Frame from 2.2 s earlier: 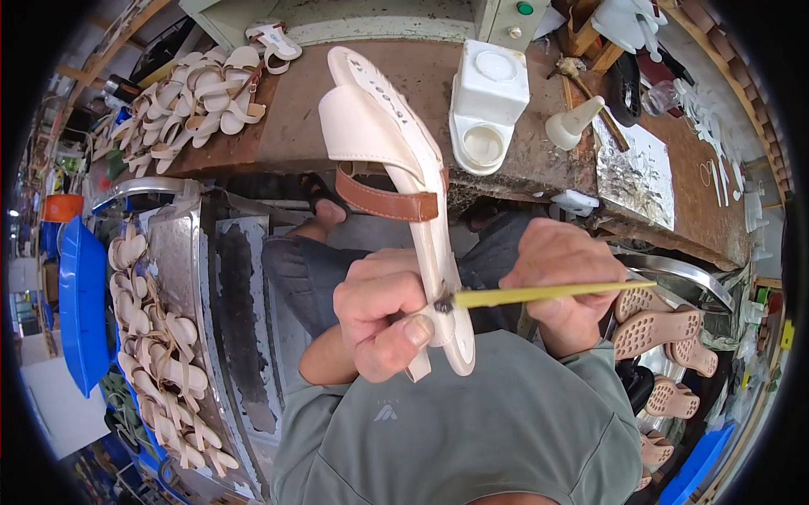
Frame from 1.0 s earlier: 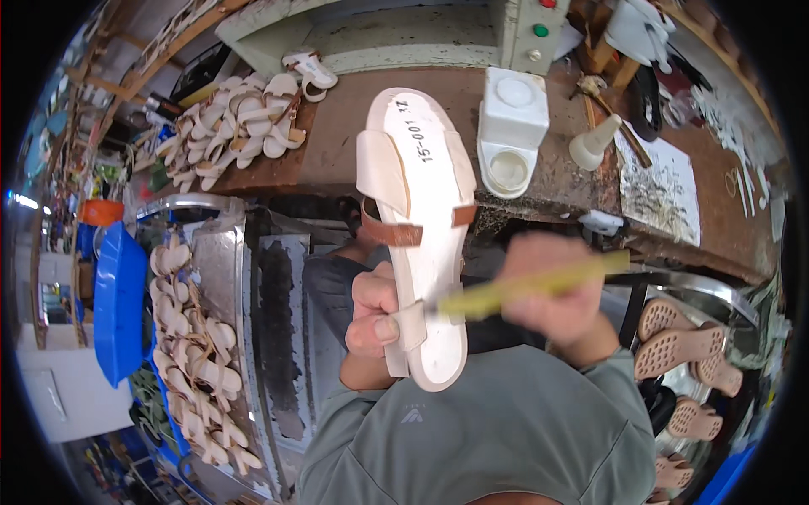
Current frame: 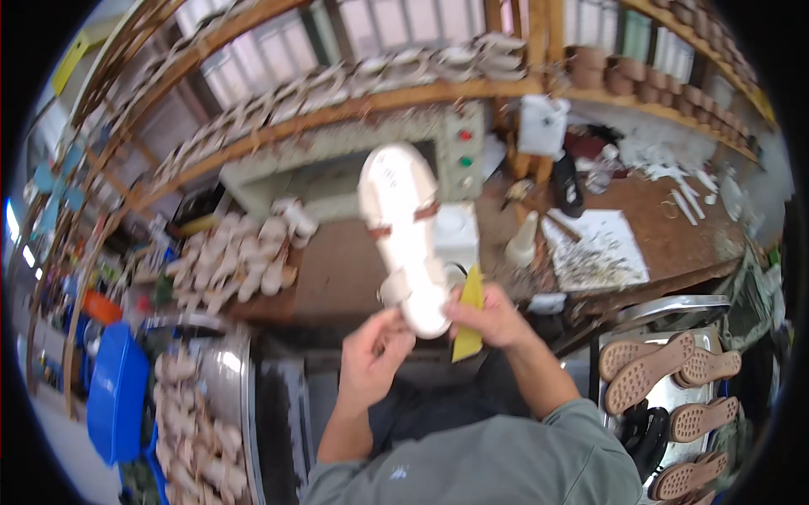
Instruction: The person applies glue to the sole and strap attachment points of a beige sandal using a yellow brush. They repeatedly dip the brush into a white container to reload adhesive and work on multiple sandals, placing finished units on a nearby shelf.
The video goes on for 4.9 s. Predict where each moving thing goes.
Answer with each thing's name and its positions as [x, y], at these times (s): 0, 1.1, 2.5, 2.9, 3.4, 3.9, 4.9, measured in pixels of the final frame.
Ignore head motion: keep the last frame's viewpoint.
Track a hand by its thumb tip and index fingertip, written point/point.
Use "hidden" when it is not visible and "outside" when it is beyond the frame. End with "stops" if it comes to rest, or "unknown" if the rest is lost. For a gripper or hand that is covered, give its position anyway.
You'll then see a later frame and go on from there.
yellow glue brush: [469, 316] [580, 215] [324, 301] [362, 322] [405, 295] [475, 292] [441, 306]
beige sandal with brown strap and black numbers: [407, 240] [448, 44] hidden hidden hidden hidden hidden
beige sandal with brown strap and blue print: [297, 218] [297, 218] [360, 392] [390, 419] [416, 383] [397, 350] [402, 337]
left hand: [403, 332]/[403, 320] [447, 60]/[453, 69] [353, 360]/[372, 355] [313, 411]/[333, 401] [405, 364]/[436, 361] [374, 330]/[397, 320] [380, 320]/[417, 314]
right hand: [447, 307]/[447, 315] [573, 192]/[562, 205] [325, 308]/[311, 286] [357, 333]/[353, 315] [404, 304]/[400, 288] [467, 293]/[466, 288] [435, 311]/[436, 299]

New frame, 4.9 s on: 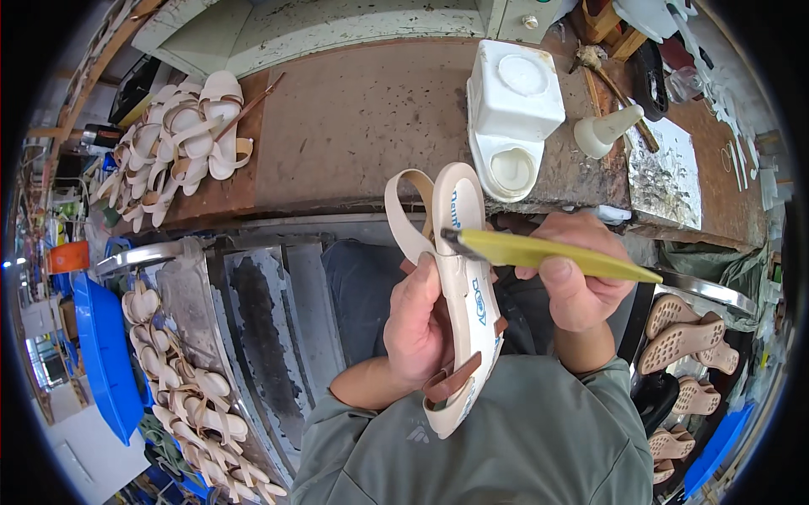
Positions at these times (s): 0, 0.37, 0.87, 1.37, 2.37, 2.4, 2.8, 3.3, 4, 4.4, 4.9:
yellow glue brush: [550, 255] [554, 333] [583, 356] [557, 407] [567, 435] [565, 439] [570, 426] [586, 404] [567, 432] [595, 352] [520, 355]
beige sandal with brown strap and blue print: [465, 300] [458, 377] [477, 435] [472, 452] [472, 432] [470, 432] [470, 448] [471, 435] [459, 444] outside [360, 501]
left hand: [415, 249]/[477, 232] [413, 296]/[484, 260] [421, 335]/[496, 295] [422, 357]/[501, 329] [421, 386]/[491, 313] [421, 388]/[491, 315] [414, 385]/[487, 320] [410, 352]/[476, 294] [406, 365]/[469, 310] [393, 373]/[476, 324] [344, 408]/[223, 318]
right hand: [536, 261]/[541, 238] [544, 341]/[553, 320] [573, 367]/[575, 349] [546, 411]/[556, 402] [555, 451]/[566, 428] [554, 453]/[564, 430] [562, 435]/[569, 417] [580, 415]/[590, 395] [551, 442]/[557, 423] [572, 369]/[580, 352] [508, 347]/[477, 344]

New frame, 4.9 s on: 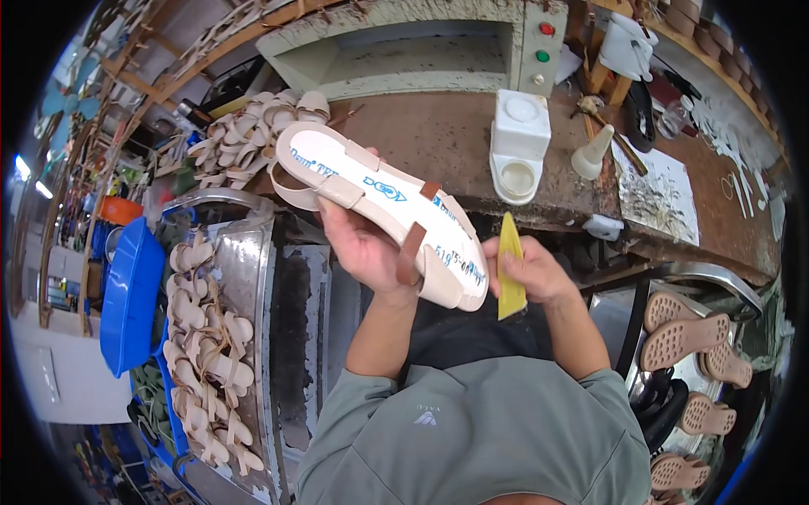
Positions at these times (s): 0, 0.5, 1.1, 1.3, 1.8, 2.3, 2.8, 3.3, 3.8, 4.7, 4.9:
yellow glue brush: [511, 268] [515, 247] [509, 324] [528, 318] [565, 252] [540, 186] [539, 173] [516, 225] [531, 278] [540, 244] [553, 282]
beige sandal with brown strap and blue print: [386, 212] [389, 233] [363, 275] [370, 267] [385, 224] [407, 181] [417, 185] [434, 203] [434, 218] [383, 234] [382, 228]
left hand: [387, 204]/[332, 163] [435, 292]/[443, 275] [441, 284]/[449, 263] [453, 278]/[457, 254] [458, 246]/[459, 217] [416, 186]/[424, 181] [423, 217]/[433, 198] [431, 254]/[434, 271] [432, 273]/[437, 288] [458, 305]/[454, 296] [460, 294]/[453, 285]
right hand: [499, 252]/[478, 260] [497, 239]/[495, 253] [503, 334]/[497, 315] [522, 328]/[514, 309] [559, 270]/[555, 251] [530, 186]/[528, 184] [538, 165]/[532, 169] [503, 235]/[505, 218] [517, 292]/[523, 267] [535, 261]/[535, 242] [541, 297]/[539, 276]

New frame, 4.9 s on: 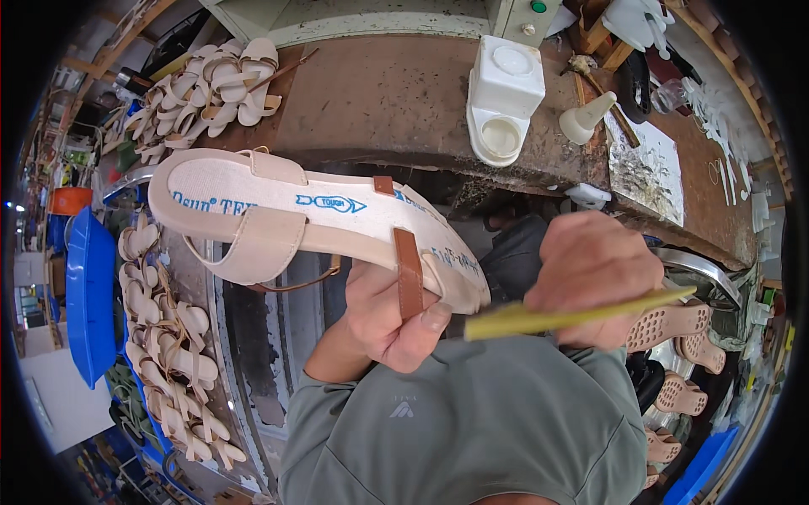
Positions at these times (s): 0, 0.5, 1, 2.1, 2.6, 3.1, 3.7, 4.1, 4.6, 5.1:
yellow glue brush: [571, 316] [569, 299] [587, 200] [557, 214] [494, 385] [523, 310] [540, 377] [470, 358] [432, 426] [557, 323]
beige sandal with brown strap and blue print: [335, 221] [341, 206] [361, 202] [367, 253] [368, 275] [382, 263] [384, 256] [353, 257] [330, 268] [338, 231]
left hand: [442, 310]/[432, 294] [399, 262]/[397, 249] [324, 234]/[364, 167] [393, 284]/[400, 262] [407, 307]/[399, 272] [378, 312]/[354, 285] [366, 304]/[342, 277] [376, 297]/[375, 270] [376, 294]/[377, 260] [347, 264]/[331, 238]
right hand: [554, 333]/[554, 305] [560, 333]/[559, 304] [603, 178]/[595, 187] [584, 194]/[545, 197] [475, 366]/[479, 357] [504, 361]/[497, 337] [522, 387]/[520, 372] [470, 350]/[451, 359] [417, 407]/[413, 399] [541, 345]/[544, 308]

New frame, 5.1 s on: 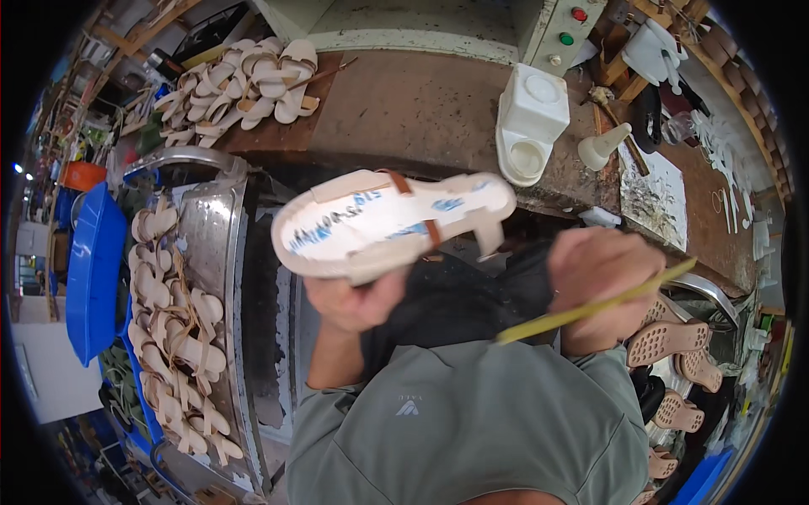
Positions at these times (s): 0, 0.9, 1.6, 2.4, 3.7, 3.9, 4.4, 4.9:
yellow glue brush: [592, 304] [498, 231] [550, 170] [558, 167] [576, 268] [581, 298] [592, 238] [573, 239]
beige sandal with brown strap and blue print: [392, 225] [376, 145] [423, 169] [473, 164] [483, 180] [486, 180] [487, 196] [485, 191]
left hand: [396, 257]/[386, 230] [425, 221]/[409, 146] [414, 198]/[430, 191] [470, 204]/[482, 224] [479, 271]/[488, 272] [484, 271]/[490, 275] [494, 301]/[485, 296] [504, 295]/[486, 295]
right hand: [578, 324]/[581, 292] [480, 199]/[471, 221] [541, 169]/[541, 164] [556, 168]/[551, 157] [564, 281]/[570, 258] [569, 306]/[575, 287] [578, 249]/[584, 227] [548, 255]/[574, 226]

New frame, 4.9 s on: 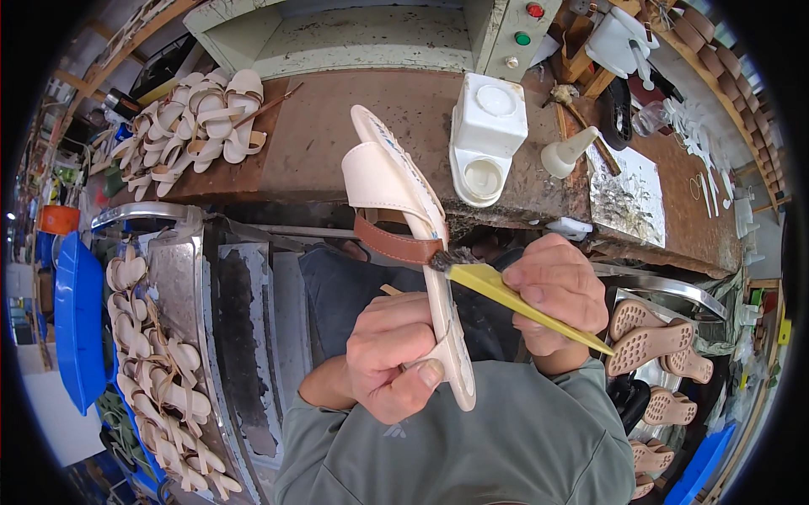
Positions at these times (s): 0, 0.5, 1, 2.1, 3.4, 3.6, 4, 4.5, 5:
yellow glue brush: [521, 303] [538, 310] [545, 292] [515, 313] [525, 354] [489, 399] [482, 346] [477, 266] [516, 97]
beige sandal with brown strap and blue print: [420, 252] [422, 255] [423, 253] [386, 251] [342, 299] [315, 307] [296, 322] [300, 206] outside
left hand: [441, 370]/[428, 362] [444, 369]/[425, 365] [447, 368]/[425, 361] [384, 361]/[415, 348] [313, 392]/[341, 387] [349, 400]/[363, 378] [358, 420]/[359, 404] [295, 283]/[333, 229] [390, 109]/[389, 81]
right hand: [493, 319]/[520, 291] [521, 324]/[530, 294] [542, 307]/[539, 282] [499, 333]/[505, 313] [512, 364]/[498, 352] [481, 413]/[470, 399] [500, 346]/[477, 315] [462, 228]/[443, 246] [486, 77]/[483, 95]

